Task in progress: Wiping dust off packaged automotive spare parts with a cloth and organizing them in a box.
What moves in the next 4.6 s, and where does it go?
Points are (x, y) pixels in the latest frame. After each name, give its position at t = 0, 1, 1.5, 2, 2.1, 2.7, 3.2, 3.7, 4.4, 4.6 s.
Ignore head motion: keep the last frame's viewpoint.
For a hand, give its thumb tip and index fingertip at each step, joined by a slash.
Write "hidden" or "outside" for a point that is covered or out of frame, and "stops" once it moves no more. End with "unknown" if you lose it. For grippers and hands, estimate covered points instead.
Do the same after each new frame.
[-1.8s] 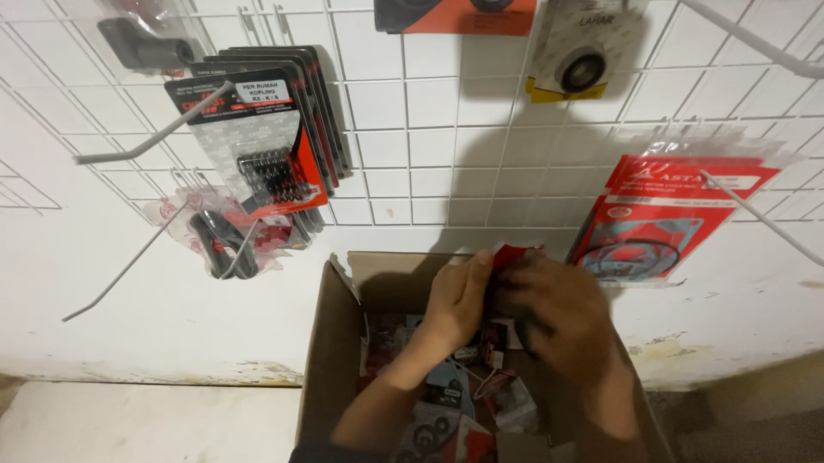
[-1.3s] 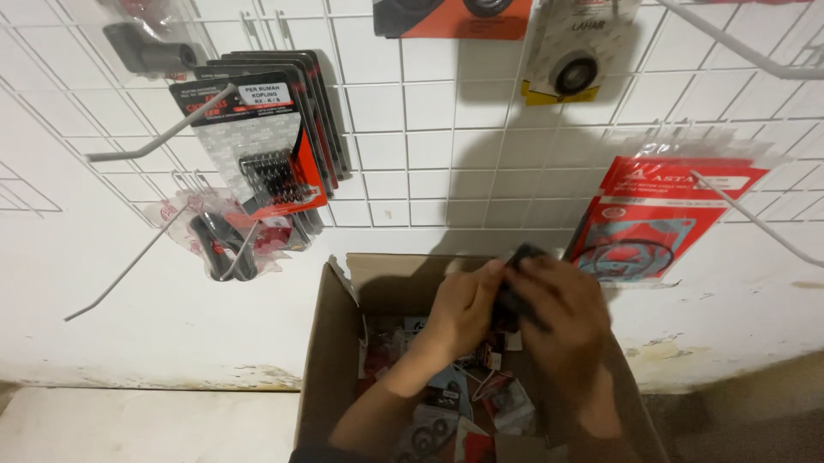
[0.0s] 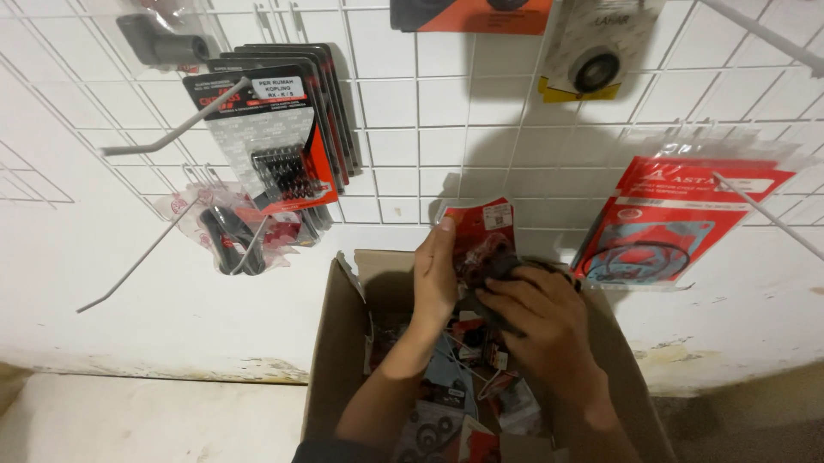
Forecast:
dark grey cloth: (497, 283) (507, 296) (535, 308) (540, 294) (537, 299) (561, 301) (543, 301) (556, 302) (506, 295) (525, 293)
small red plastic parts packet: (479, 242) (510, 252) (512, 268) (518, 270) (522, 269) (525, 291) (509, 290) (506, 279) (472, 246) (480, 257)
left hand: (445, 222)/(471, 201) (484, 240)/(504, 256) (499, 260)/(510, 267) (506, 265)/(534, 262) (505, 271)/(533, 261) (525, 309)/(533, 271) (517, 300)/(530, 259) (495, 269)/(507, 275) (455, 249)/(466, 208) (464, 247)/(492, 222)
right hand: (497, 320)/(480, 292) (501, 324)/(485, 299) (533, 305)/(533, 281) (533, 305)/(541, 277) (525, 310)/(529, 286) (557, 305)/(569, 277) (530, 314)/(537, 280) (548, 307)/(554, 275) (495, 324)/(488, 294) (518, 302)/(515, 272)

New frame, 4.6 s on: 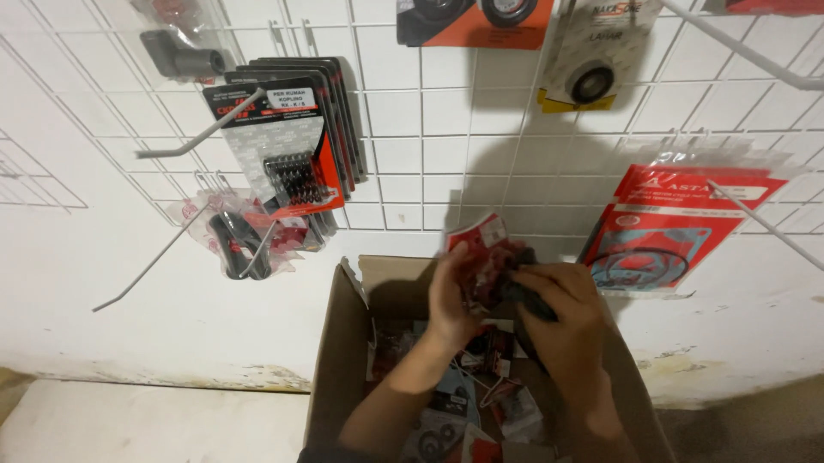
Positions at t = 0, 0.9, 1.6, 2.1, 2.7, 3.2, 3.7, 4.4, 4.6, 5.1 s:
dark grey cloth: (525, 298) (516, 310) (566, 295) (486, 327) (491, 282) (447, 286) (453, 300) (485, 294) (441, 321) (440, 308)
small red plastic parts packet: (482, 262) (510, 256) (529, 249) (474, 260) (475, 254) (473, 237) (471, 245) (442, 243) (450, 238) (465, 244)
left hand: (466, 252)/(494, 228) (499, 238)/(511, 231) (509, 224)/(495, 201) (463, 229)/(473, 223) (473, 222)/(481, 241) (461, 214)/(470, 239) (463, 215)/(470, 241) (433, 205)/(441, 217) (432, 211)/(444, 213) (448, 219)/(460, 235)
right hand: (519, 306)/(516, 277) (508, 308)/(508, 289) (550, 266)/(580, 242) (488, 297)/(494, 277) (501, 247)/(502, 243) (445, 280)/(444, 267) (448, 287)/(443, 272) (477, 273)/(477, 258) (440, 321)/(435, 297) (432, 297)/(433, 272)

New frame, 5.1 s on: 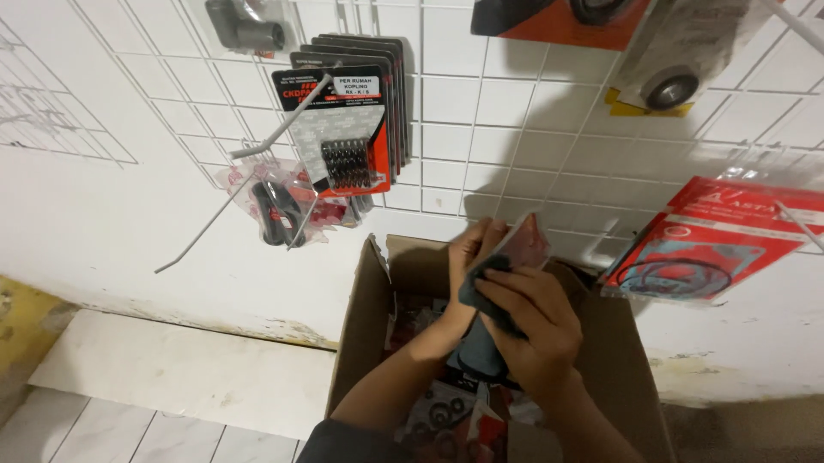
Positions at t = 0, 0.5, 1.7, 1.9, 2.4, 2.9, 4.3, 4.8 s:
dark grey cloth: (484, 322) (543, 288) (511, 323) (549, 307) (531, 307) (513, 323) (548, 315) (527, 320)
small red plastic parts packet: (512, 255) (510, 275) (510, 264) (508, 267) (514, 267) (532, 268) (508, 267) (504, 263)
left hand: (498, 227)/(507, 244) (514, 226)/(528, 243) (503, 227)/(518, 233) (503, 230)/(520, 227) (510, 231)/(526, 243) (527, 241)/(536, 264) (505, 218)/(517, 238) (492, 223)/(504, 236)
right hand: (476, 309)/(482, 286) (543, 270)/(546, 251) (509, 328)/(504, 306) (547, 302)/(546, 277) (529, 304)/(534, 283) (511, 312)/(515, 290) (538, 288)/(537, 280) (518, 315)/(515, 296)

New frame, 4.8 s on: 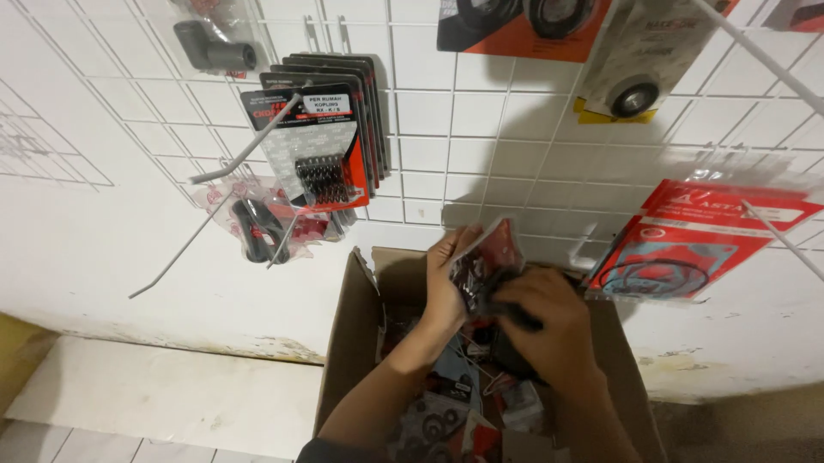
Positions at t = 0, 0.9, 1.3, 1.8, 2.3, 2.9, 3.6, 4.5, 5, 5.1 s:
dark grey cloth: (510, 322) (519, 307) (518, 307) (496, 326) (523, 311) (496, 341) (497, 333) (528, 315) (447, 355) (447, 355)
small red plastic parts packet: (485, 266) (501, 276) (496, 282) (522, 274) (504, 279) (510, 273) (529, 274) (508, 280) (481, 285) (474, 281)
left hand: (472, 227)/(484, 240) (505, 243)/(524, 251) (511, 246)/(522, 268) (516, 250)/(514, 279) (506, 244)/(518, 263) (501, 244)/(512, 254) (515, 248)/(525, 268) (520, 248)/(521, 261) (481, 295)/(472, 282) (469, 291)/(462, 281)
right hand: (501, 317)/(497, 299) (524, 298)/(526, 272) (521, 297)/(524, 273) (486, 327)/(487, 304) (526, 300)/(529, 274) (489, 344)/(483, 319) (486, 324)/(483, 307) (524, 314)/(528, 291) (512, 266)/(492, 285) (481, 300)/(476, 299)

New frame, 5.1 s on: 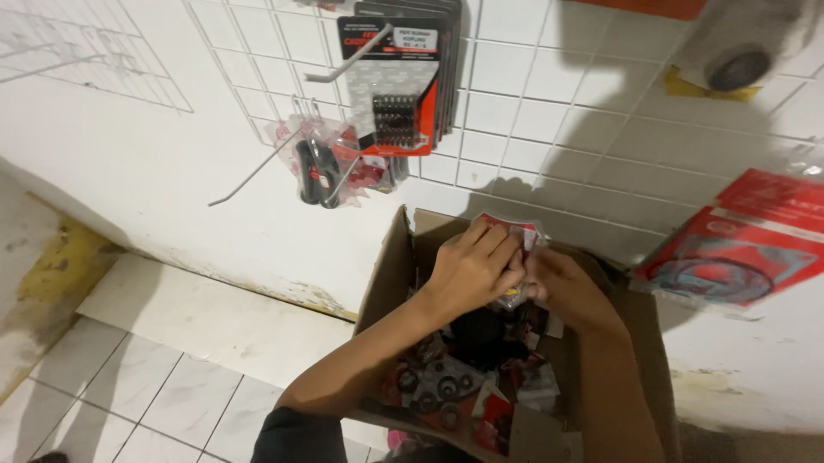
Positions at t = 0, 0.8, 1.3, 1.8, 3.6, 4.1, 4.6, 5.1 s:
dark grey cloth: (479, 334) (479, 334) (479, 334) (479, 334) (518, 304) (629, 207) (608, 203) (558, 203)
small red plastic parts packet: (518, 257) (375, 221) (343, 187) (351, 170) (366, 171) stops
black and orange card of ring seals: (440, 385) (440, 385) (440, 385) (440, 385) (440, 385) (560, 247) (581, 218) (557, 228)
left hand: (522, 250)/(516, 241) (358, 209)/(350, 191) (327, 167)/(319, 155) (339, 151)/(331, 138) (484, 354)/(482, 345) (541, 235)/(559, 210) (596, 245)/(612, 175) (516, 197)/(560, 225)
right hand: (526, 271)/(520, 270) (404, 219)/(402, 209) (368, 180)/(367, 170) (366, 166)/(374, 152) (530, 317)/(523, 291) (625, 269)/(647, 210) (582, 253)/(603, 211) (562, 250)/(554, 225)

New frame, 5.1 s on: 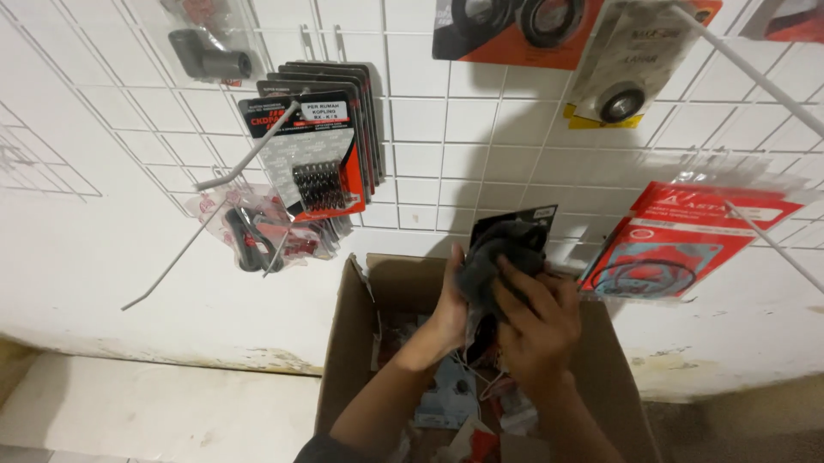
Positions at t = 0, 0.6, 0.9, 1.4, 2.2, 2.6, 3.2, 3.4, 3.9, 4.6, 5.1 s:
dark grey cloth: (497, 264) (501, 262) (526, 245) (538, 251) (509, 263) (470, 307) (482, 309) (474, 321) (560, 286) (504, 279) (525, 276)
black and orange card of ring seals: (502, 280) (497, 293) (506, 305) (501, 297) (495, 288) (469, 266) (463, 266) (460, 268) (466, 272) (475, 274) (477, 275)
left hand: (457, 250)/(505, 270) (465, 266)/(500, 251) (480, 264)/(524, 259) (455, 252)/(505, 252) (458, 244)/(500, 237) (422, 238)/(499, 226) (411, 270)/(471, 217) (408, 267)/(474, 213) (399, 252)/(477, 209) (415, 259)/(460, 254) (415, 245)/(479, 218)
right hand: (512, 303)/(498, 281) (521, 308)/(508, 272) (549, 295)/(537, 254) (554, 287)/(528, 267) (522, 299)/(507, 277) (488, 330)/(473, 309) (498, 330)/(489, 312) (497, 342)/(482, 315) (554, 318)/(556, 282) (510, 321)/(500, 287) (532, 318)/(517, 282)

